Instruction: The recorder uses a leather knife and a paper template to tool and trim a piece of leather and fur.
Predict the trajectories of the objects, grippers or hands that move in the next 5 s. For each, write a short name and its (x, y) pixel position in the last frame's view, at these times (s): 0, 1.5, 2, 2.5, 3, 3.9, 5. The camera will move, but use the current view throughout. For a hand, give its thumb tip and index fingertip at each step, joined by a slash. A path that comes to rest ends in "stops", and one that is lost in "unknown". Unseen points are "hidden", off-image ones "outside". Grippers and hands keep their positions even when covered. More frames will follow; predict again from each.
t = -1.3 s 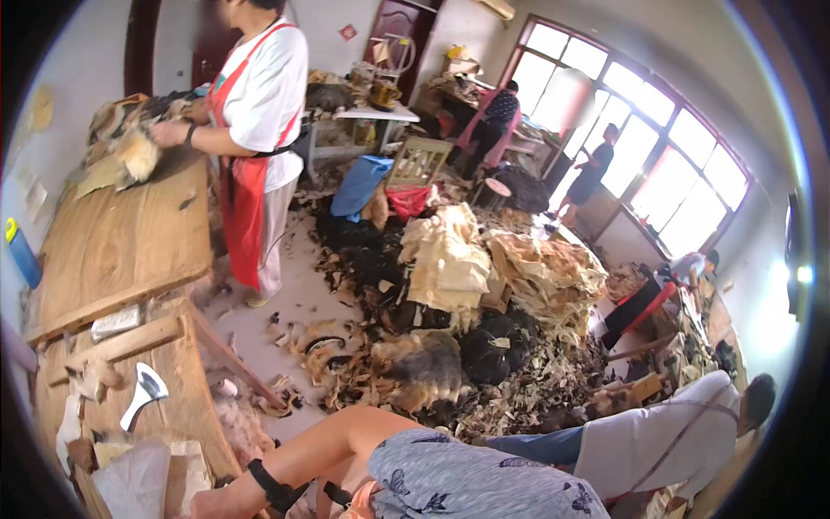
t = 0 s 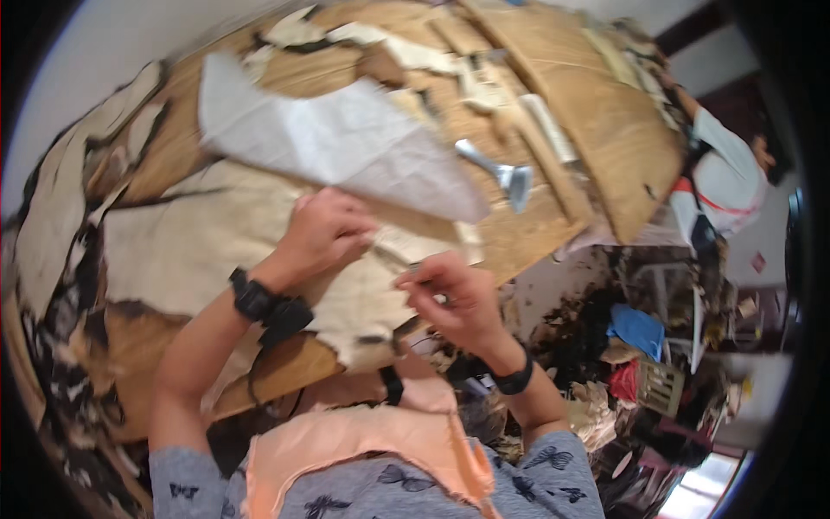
small sewing needle: (396, 285) (396, 278) (374, 258) (405, 323) (386, 265) hidden hidden
left hand: (368, 243)/(372, 234) (367, 240)/(362, 239) (361, 248)/(368, 233) (362, 241)/(363, 236) (363, 246)/(363, 238) (362, 233)/(351, 248) (388, 236)/(377, 241)
right hand: (407, 290)/(408, 278) (408, 289)/(404, 283) (387, 269)/(385, 264) (423, 323)/(415, 319) (399, 269)/(399, 269) (406, 216)/(401, 218) (443, 201)/(443, 205)

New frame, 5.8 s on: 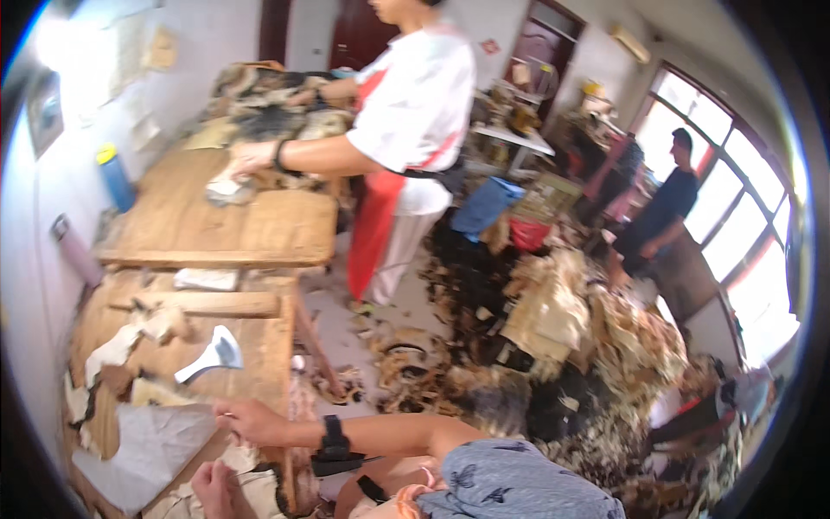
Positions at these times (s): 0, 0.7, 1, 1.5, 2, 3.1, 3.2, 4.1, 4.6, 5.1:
long white sewing thread: hidden hidden hidden hidden hidden hidden hidden hidden outside (310, 511)
left hand: (217, 461)/(224, 472) (217, 480)/(222, 486) (208, 486)/(210, 493) (190, 502)/(160, 481) outside unknown
right hand: (215, 419)/(218, 419) (208, 460)/(207, 457) (204, 450)/(205, 449) (211, 421)/(204, 417) (237, 509)/(206, 501) unknown

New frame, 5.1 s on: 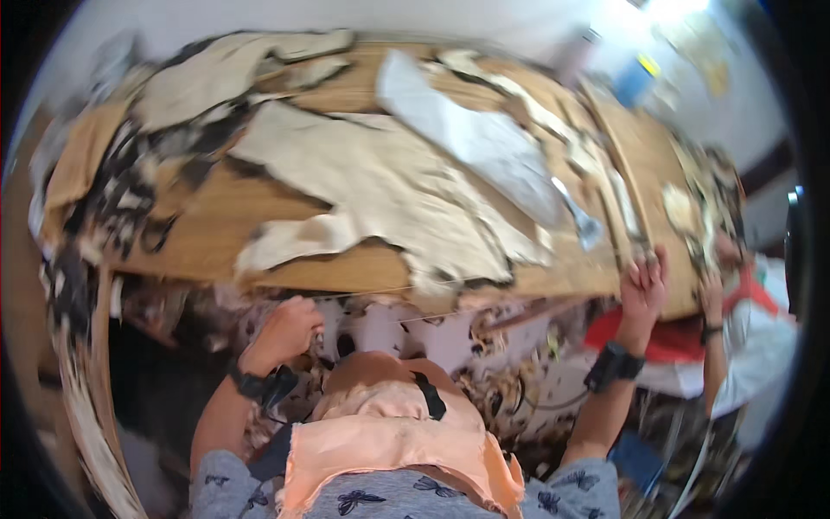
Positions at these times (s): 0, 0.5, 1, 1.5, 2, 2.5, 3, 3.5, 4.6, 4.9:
long white sewing thread: (467, 309) (567, 338) (529, 302) (498, 272) (453, 266) (452, 260) (466, 251) (475, 270) (483, 269) (492, 265)
left hand: (318, 331)/(318, 329) (401, 337)/(391, 347) (303, 164)/(301, 180) (462, 267)/(469, 269) (457, 259)/(461, 266) (457, 247)/(449, 257) (422, 212)/(422, 218) (472, 259)/(481, 263) (479, 259)/(481, 265) (484, 253)/(482, 258)
right hand: (661, 256)/(659, 247) (668, 324)/(659, 320) (653, 382)/(646, 380) (523, 295)/(528, 261) (448, 288)/(439, 263) (445, 279)/(438, 278) (508, 287)/(502, 287) (472, 285)/(469, 258) (485, 280)/(473, 281) (504, 274)/(492, 278)

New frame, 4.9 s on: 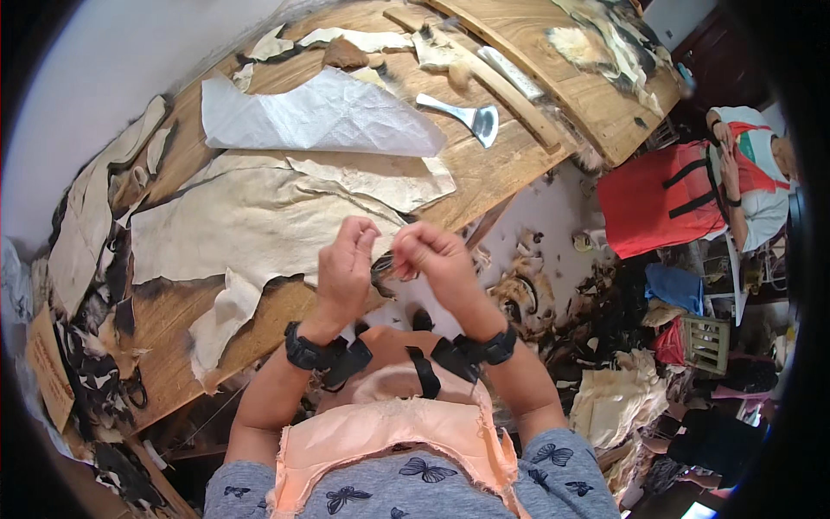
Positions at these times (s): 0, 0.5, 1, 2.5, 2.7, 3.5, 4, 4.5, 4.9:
long white sewing thread: (386, 236) (400, 234) (415, 247) (415, 255) (416, 252) (411, 249) (417, 243) (422, 229) (417, 243)
left hand: (370, 230)/(374, 235) (371, 231)/(372, 221) (411, 248)/(409, 242) (410, 261)/(422, 234) (412, 259)/(423, 234) (409, 259)/(418, 236) (414, 257)/(424, 238) (416, 247)/(425, 228) (412, 259)/(416, 247)
right hand: (404, 238)/(394, 249) (431, 241)/(423, 242) (418, 260)/(416, 249) (425, 259)/(430, 251) (429, 258)/(430, 251) (418, 254)/(422, 246) (425, 253)/(427, 242) (430, 239)/(431, 226) (424, 246)/(424, 238)

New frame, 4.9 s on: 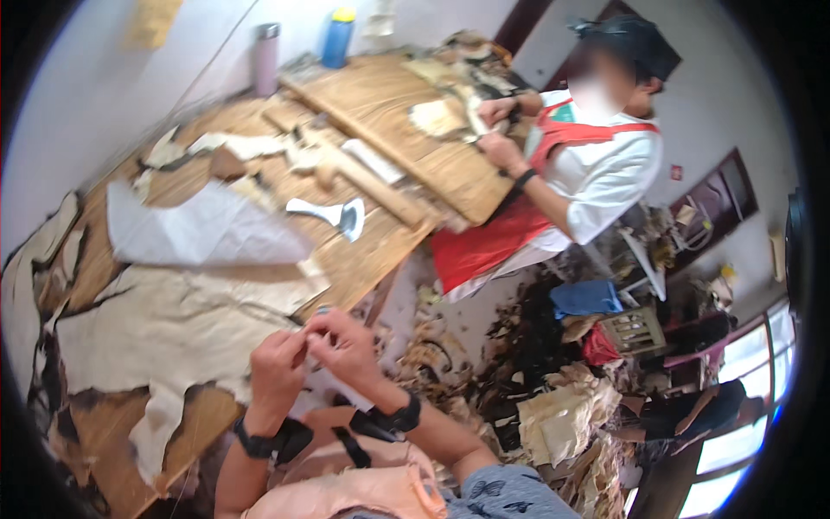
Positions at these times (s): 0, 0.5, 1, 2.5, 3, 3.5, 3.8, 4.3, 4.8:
long white sewing thread: (306, 335) (297, 321) (268, 335) (282, 329) (288, 335) stops
left hand: (305, 350)/(307, 339) (273, 330)/(273, 322) (271, 339)/(267, 328) (271, 333)/(271, 326) (286, 344)/(289, 325) stops
right hand: (313, 337)/(312, 330) (317, 312)/(311, 309) (272, 336)/(268, 335) (292, 335)/(290, 326) (293, 341)/(293, 334) stops

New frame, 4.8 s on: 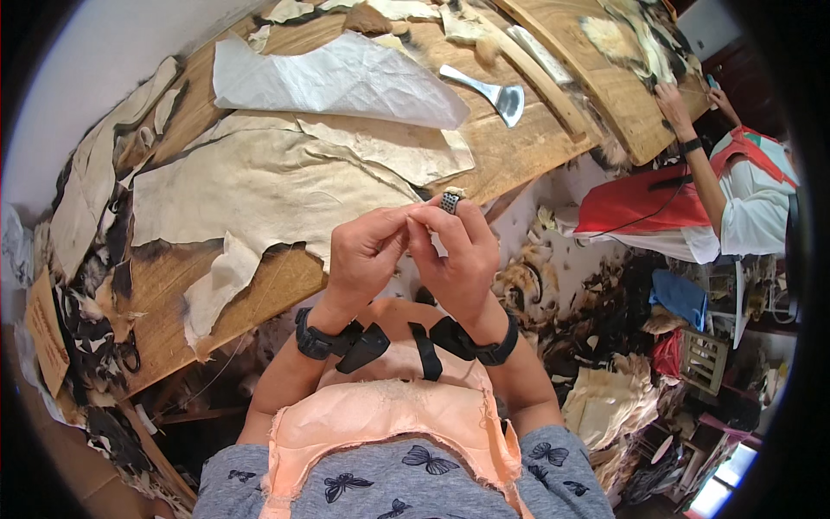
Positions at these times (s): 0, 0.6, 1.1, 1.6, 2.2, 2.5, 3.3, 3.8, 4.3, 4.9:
long white sewing thread: (409, 218) (444, 194) (432, 198) (417, 215) (497, 191) (490, 190) (345, 207) (239, 264) (234, 328) (224, 357)
small sewing needle: (409, 218) hidden hidden (417, 214) (565, 168) (631, 176) hidden hidden hidden hidden
left hand: (409, 226)/(424, 206) (399, 220)/(411, 202) (403, 207)/(416, 206) (409, 222)/(407, 219) (416, 219)/(418, 235) (361, 215)/(363, 233) (168, 284)/(178, 303) (136, 383)/(154, 395) (192, 415)/(204, 421) (195, 414)/(204, 421)
right hand: (419, 221)/(424, 212) (481, 198)/(483, 185) (557, 186)/(579, 161) (427, 223)/(427, 212) (590, 163)/(580, 156) (656, 178)/(646, 168) (638, 129)/(627, 125) (546, 46)/(537, 51) outside/(471, 1) outside/(487, 3)

